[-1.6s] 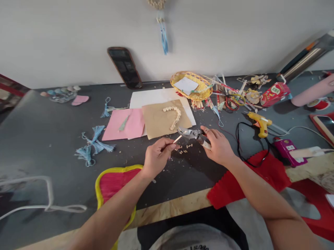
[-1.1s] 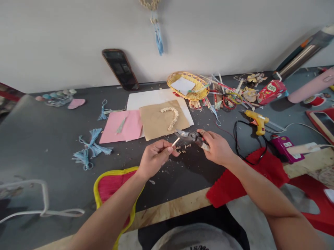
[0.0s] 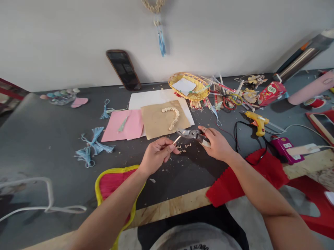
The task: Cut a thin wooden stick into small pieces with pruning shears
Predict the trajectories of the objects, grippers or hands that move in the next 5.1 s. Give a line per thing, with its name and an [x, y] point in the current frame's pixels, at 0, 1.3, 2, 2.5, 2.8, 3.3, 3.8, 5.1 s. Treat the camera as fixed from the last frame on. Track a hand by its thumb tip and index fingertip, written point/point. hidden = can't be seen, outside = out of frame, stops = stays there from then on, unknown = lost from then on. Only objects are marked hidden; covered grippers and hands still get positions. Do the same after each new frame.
thin wooden stick: [173, 144] [173, 150] [174, 146] [174, 150] [172, 142] [177, 153] [173, 143] [171, 145]
left hand: [176, 144]/[173, 148] [175, 151]/[173, 156] [176, 147]/[174, 151] [176, 154]/[174, 157] [176, 143]/[174, 146] [178, 155]/[176, 159] [177, 143]/[173, 149] [174, 145]/[174, 150]

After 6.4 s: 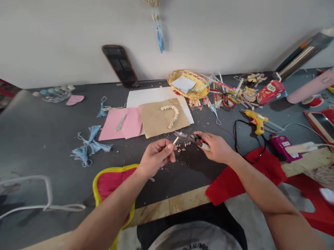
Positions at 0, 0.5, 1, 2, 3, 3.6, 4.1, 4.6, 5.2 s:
pruning shears with red and white handles: [195, 139] [195, 138] [195, 138] [215, 124] [215, 124] [215, 124] [215, 124] [218, 119] [196, 135]
thin wooden stick: [173, 144] [173, 146] [172, 144] [178, 147] [182, 152] [178, 146] [162, 148] [159, 145] [167, 139]
left hand: [175, 144]/[174, 151] [177, 145]/[173, 154] [175, 143]/[173, 152] [177, 148]/[178, 150] [178, 152]/[182, 154] [179, 149]/[179, 148] [173, 145]/[177, 143] [174, 144]/[177, 143] [167, 141]/[169, 138]
right hand: [202, 147]/[194, 135] [201, 145]/[194, 131] [204, 144]/[196, 133] [210, 129]/[207, 126] [194, 149]/[193, 154] [207, 132]/[205, 143] [214, 130]/[218, 129] [219, 122]/[218, 125] [203, 146]/[196, 140]

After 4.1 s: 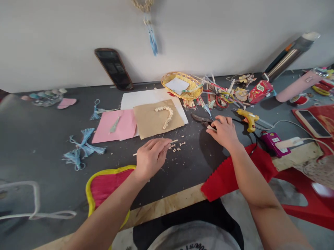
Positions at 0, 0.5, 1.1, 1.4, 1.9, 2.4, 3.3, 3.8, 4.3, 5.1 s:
pruning shears with red and white handles: [208, 123] [210, 117] [188, 133] [186, 135] [183, 136] [183, 137] [185, 143] [185, 144] [185, 140] [186, 146]
thin wooden stick: [156, 148] [153, 145] [160, 139] [160, 137] [161, 140] [162, 141] [165, 147] [165, 151] [167, 147] [168, 157]
left hand: [167, 144]/[171, 143] [168, 144]/[171, 143] [160, 140]/[162, 138] [160, 137]/[163, 137] [166, 140]/[165, 142] [166, 141]/[167, 146] [168, 147]/[168, 156] [170, 150]/[172, 156] [169, 145]/[167, 150] [171, 157]/[171, 161]
right hand: [208, 130]/[212, 128] [211, 121]/[210, 124] [196, 145]/[190, 139] [196, 145]/[188, 140] [195, 146]/[187, 140] [197, 146]/[187, 141] [192, 145]/[187, 135] [192, 146]/[186, 133] [193, 146]/[187, 134] [195, 149]/[184, 136]

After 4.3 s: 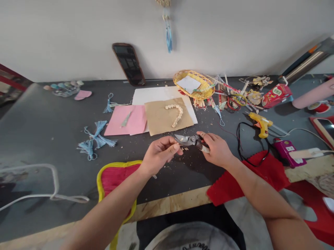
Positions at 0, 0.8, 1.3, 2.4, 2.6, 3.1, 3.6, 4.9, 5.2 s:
thin wooden stick: [178, 146] [179, 156] [178, 145] [177, 147] [178, 147] [179, 154] [178, 153] [178, 146] [178, 149]
left hand: [181, 144]/[178, 149] [183, 157]/[182, 160] [181, 144]/[180, 150] [181, 146]/[176, 151] [182, 148]/[177, 153] [182, 154]/[181, 159] [181, 152]/[179, 157] [182, 147]/[178, 152] [180, 148]/[178, 154]

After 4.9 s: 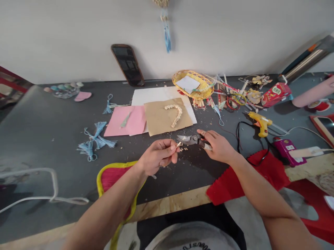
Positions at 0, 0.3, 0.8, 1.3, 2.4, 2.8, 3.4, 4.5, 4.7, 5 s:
pruning shears with red and white handles: [197, 140] [197, 141] [203, 128] [216, 124] [214, 126] stops
thin wooden stick: [176, 147] [176, 149] [175, 143] [168, 154] [167, 144] [167, 146] [167, 146] [164, 149] [164, 149] [167, 152]
left hand: [180, 147]/[176, 153] [179, 149]/[176, 154] [178, 143]/[176, 148] [179, 142]/[176, 146] [174, 137]/[173, 145] [175, 136]/[174, 144] [175, 137]/[174, 145] [171, 138]/[177, 132] [171, 138]/[177, 133] [175, 142]/[179, 137]
right hand: [205, 146]/[196, 132] [204, 146]/[197, 134] [205, 137]/[206, 124] [213, 132]/[218, 120] [223, 92]/[217, 92] [227, 81]/[222, 82] [224, 85]/[221, 82] [194, 139]/[192, 142] [195, 138]/[190, 140] [203, 133]/[198, 134]

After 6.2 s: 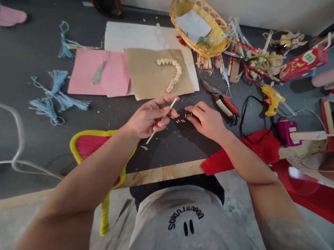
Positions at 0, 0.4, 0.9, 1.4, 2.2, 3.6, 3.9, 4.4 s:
thin wooden stick: [162, 121] [165, 122] [172, 129] [174, 130] [168, 136] [168, 138] [168, 138] [169, 136]
small cut piece of wood: hidden hidden [192, 113] [190, 114] [188, 124] stops
left hand: [172, 109]/[178, 99] [175, 111]/[182, 102] [184, 119]/[191, 111] [186, 122]/[191, 114] [187, 127]/[187, 126] [192, 129]/[186, 131] stops
right hand: [190, 116]/[186, 110] [186, 116]/[186, 116] [194, 115]/[193, 112] [192, 115]/[189, 113] [187, 128]/[188, 126] [188, 127]/[187, 128] [188, 127]/[188, 127] [189, 126]/[189, 125]

